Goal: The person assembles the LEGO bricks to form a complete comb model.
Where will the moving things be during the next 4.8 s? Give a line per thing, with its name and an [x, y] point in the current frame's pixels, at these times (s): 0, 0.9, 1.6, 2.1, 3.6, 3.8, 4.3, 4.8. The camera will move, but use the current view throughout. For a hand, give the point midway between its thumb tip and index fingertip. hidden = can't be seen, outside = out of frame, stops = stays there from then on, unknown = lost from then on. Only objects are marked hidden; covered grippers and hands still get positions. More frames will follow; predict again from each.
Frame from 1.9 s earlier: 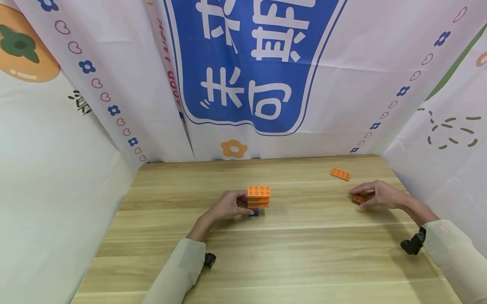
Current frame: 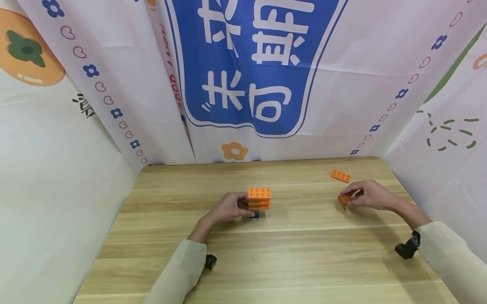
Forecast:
small brownish-orange square brick: [344, 199] [327, 198] [311, 198] [300, 197] [265, 189] [261, 189] [256, 188] [255, 189]
right hand: [336, 200] [320, 199] [304, 200] [293, 199] [257, 191] [253, 190] [247, 191] [246, 189]

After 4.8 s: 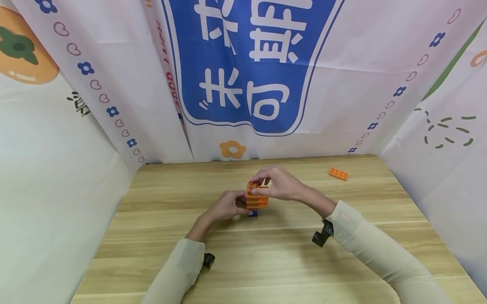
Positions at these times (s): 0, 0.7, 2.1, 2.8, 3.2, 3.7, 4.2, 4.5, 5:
right hand: [244, 188] [243, 189] [247, 185] [268, 182] [283, 181] [301, 177] [314, 175] [321, 174] [328, 174]

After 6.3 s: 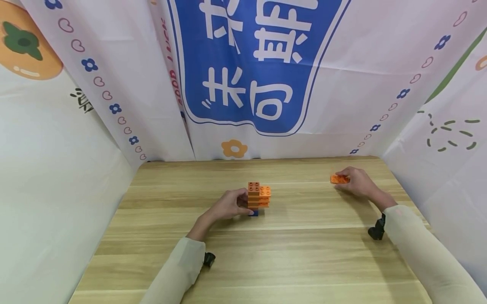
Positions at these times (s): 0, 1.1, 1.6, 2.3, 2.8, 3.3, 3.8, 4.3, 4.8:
flat orange 2x4 plate: [339, 179] [335, 184] [328, 182] [312, 183] [303, 188] [294, 190] [284, 189] [274, 186] [265, 184]
right hand: [329, 179] [324, 184] [316, 184] [299, 185] [289, 190] [281, 192] [270, 191] [261, 189] [252, 187]

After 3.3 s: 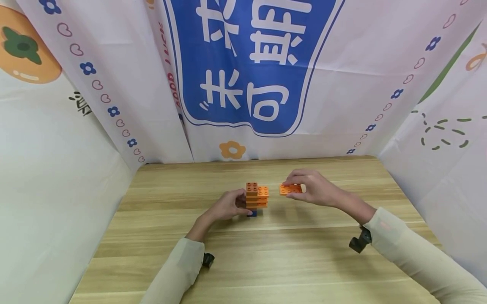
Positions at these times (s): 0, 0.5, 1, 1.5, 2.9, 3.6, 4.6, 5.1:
flat orange 2x4 plate: [291, 189] [280, 188] [270, 186] [262, 184] [258, 184] [258, 184] [257, 184] [257, 175]
right hand: [278, 192] [268, 191] [258, 189] [250, 187] [246, 187] [245, 187] [256, 190] [256, 182]

